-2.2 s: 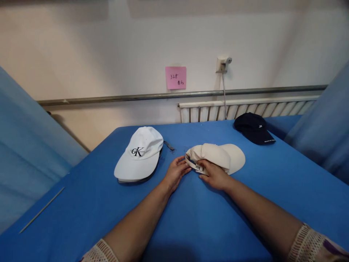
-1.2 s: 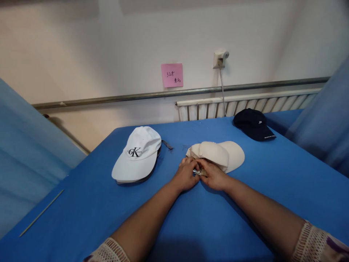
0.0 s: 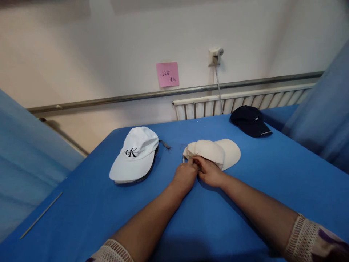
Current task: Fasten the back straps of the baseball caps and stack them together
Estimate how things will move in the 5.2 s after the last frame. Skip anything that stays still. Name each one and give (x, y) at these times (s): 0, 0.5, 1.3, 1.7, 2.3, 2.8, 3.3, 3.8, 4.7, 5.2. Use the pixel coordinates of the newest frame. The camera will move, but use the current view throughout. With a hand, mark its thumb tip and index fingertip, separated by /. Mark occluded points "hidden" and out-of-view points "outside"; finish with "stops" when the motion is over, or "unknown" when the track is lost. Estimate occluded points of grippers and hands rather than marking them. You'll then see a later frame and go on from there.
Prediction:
beige baseball cap: (212, 153) (211, 152) (211, 152) (210, 152) (211, 153) (212, 154) (212, 153) (209, 154) (184, 156) (189, 149)
left hand: (196, 169)/(200, 168) (193, 167)/(196, 166) (191, 164)/(194, 163) (187, 168)/(192, 163) (192, 172)/(192, 168) (196, 175)/(198, 168) (190, 171)/(192, 164) (165, 155)/(161, 146) (162, 150)/(174, 148) unknown
right hand: (199, 172)/(190, 160) (198, 170)/(189, 160) (197, 170)/(190, 158) (196, 171)/(190, 163) (194, 171)/(197, 170) (192, 169)/(196, 175) (192, 172)/(192, 167) (193, 172)/(193, 167) (211, 146)/(209, 144) (195, 165)/(188, 161)

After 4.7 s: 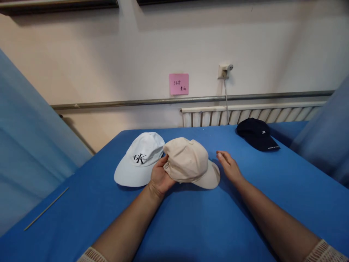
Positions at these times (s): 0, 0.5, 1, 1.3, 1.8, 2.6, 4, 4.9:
beige baseball cap: (190, 162) (195, 156) (200, 150) (203, 150) (138, 129) (142, 151) stops
navy baseball cap: (256, 134) (256, 134) (256, 134) (256, 134) (256, 134) (256, 134) (210, 154) (217, 160)
right hand: (218, 155)/(215, 152) (201, 172)/(193, 168) (219, 158)/(214, 153) (214, 159)/(211, 155) (208, 165)/(206, 165) (260, 149)/(268, 145) (239, 158)/(239, 152) (207, 178)/(202, 174)

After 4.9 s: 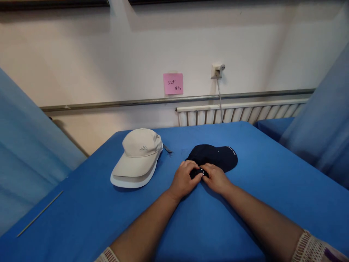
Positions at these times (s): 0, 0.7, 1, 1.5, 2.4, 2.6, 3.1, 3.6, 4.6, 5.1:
navy baseball cap: (212, 157) (212, 157) (213, 157) (213, 156) (212, 155) (209, 156) (199, 158) (200, 153) (193, 139) (138, 143)
left hand: (200, 174)/(200, 169) (197, 168)/(193, 169) (190, 160)/(189, 163) (196, 167)/(198, 164) (201, 177)/(202, 172) (195, 166)/(197, 166) (180, 159)/(185, 158) unknown
right hand: (203, 175)/(198, 171) (201, 171)/(199, 170) (202, 168)/(200, 172) (205, 165)/(202, 169) (213, 159)/(209, 166) (200, 177)/(193, 173) (226, 150)/(227, 150) (222, 155)/(218, 153) (200, 178)/(201, 158) (202, 176)/(198, 170)

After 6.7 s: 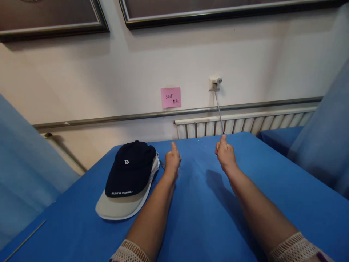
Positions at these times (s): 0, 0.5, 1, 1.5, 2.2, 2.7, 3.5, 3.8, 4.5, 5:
navy baseball cap: (131, 169) (131, 169) (131, 169) (131, 169) (133, 168) (186, 156) (199, 176) (202, 175) (193, 172) (192, 169)
left hand: (174, 143)/(177, 159) (172, 142)/(175, 158) (172, 143)/(174, 159) (187, 171)/(186, 173) (130, 194)/(132, 198) (159, 170)/(163, 169) (179, 154)/(176, 150) (197, 194)/(201, 188) (186, 190)/(192, 180) (189, 192)/(195, 191)
right hand: (224, 136)/(219, 153) (223, 137)/(220, 153) (221, 138)/(219, 154) (203, 178)/(203, 179) (210, 196)/(209, 199) (228, 169)/(226, 171) (219, 174)/(218, 171) (220, 176)/(219, 174) (218, 191)/(211, 193) (210, 193)/(202, 188)

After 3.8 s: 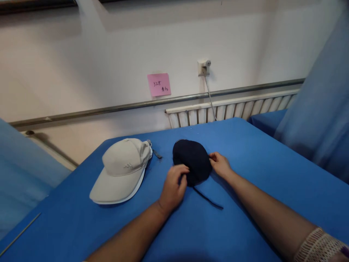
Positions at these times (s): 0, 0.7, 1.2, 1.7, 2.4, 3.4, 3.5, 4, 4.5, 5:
navy baseball cap: (192, 159) (183, 158) (182, 155) (181, 154) (180, 155) stops
left hand: (186, 175)/(189, 170) (176, 174)/(182, 164) (179, 175)/(184, 173) (192, 186)/(192, 184) (186, 180)/(186, 181) (184, 174)/(182, 175) (184, 174)/(182, 175) (184, 172)/(181, 175) (184, 173)/(182, 175) (185, 174)/(184, 177)
right hand: (209, 159)/(208, 157) (206, 172)/(200, 174) (200, 174)/(191, 171) (195, 179)/(192, 174) (197, 179)/(193, 176) (192, 168)/(192, 167) (192, 168)/(192, 167) (189, 173)/(190, 169) (194, 176)/(189, 172) (194, 176)/(192, 171)

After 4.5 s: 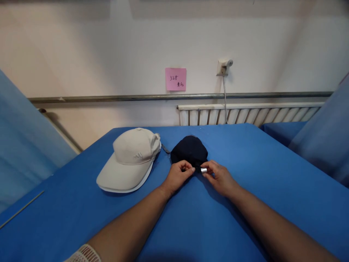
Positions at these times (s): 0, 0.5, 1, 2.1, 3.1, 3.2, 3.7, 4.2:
left hand: (196, 169)/(192, 172) (197, 170)/(195, 173) (198, 173)/(196, 173) (198, 173)/(198, 173) (197, 175)/(197, 172) (199, 176)/(198, 173) (202, 180)/(204, 172) (202, 176)/(201, 174)

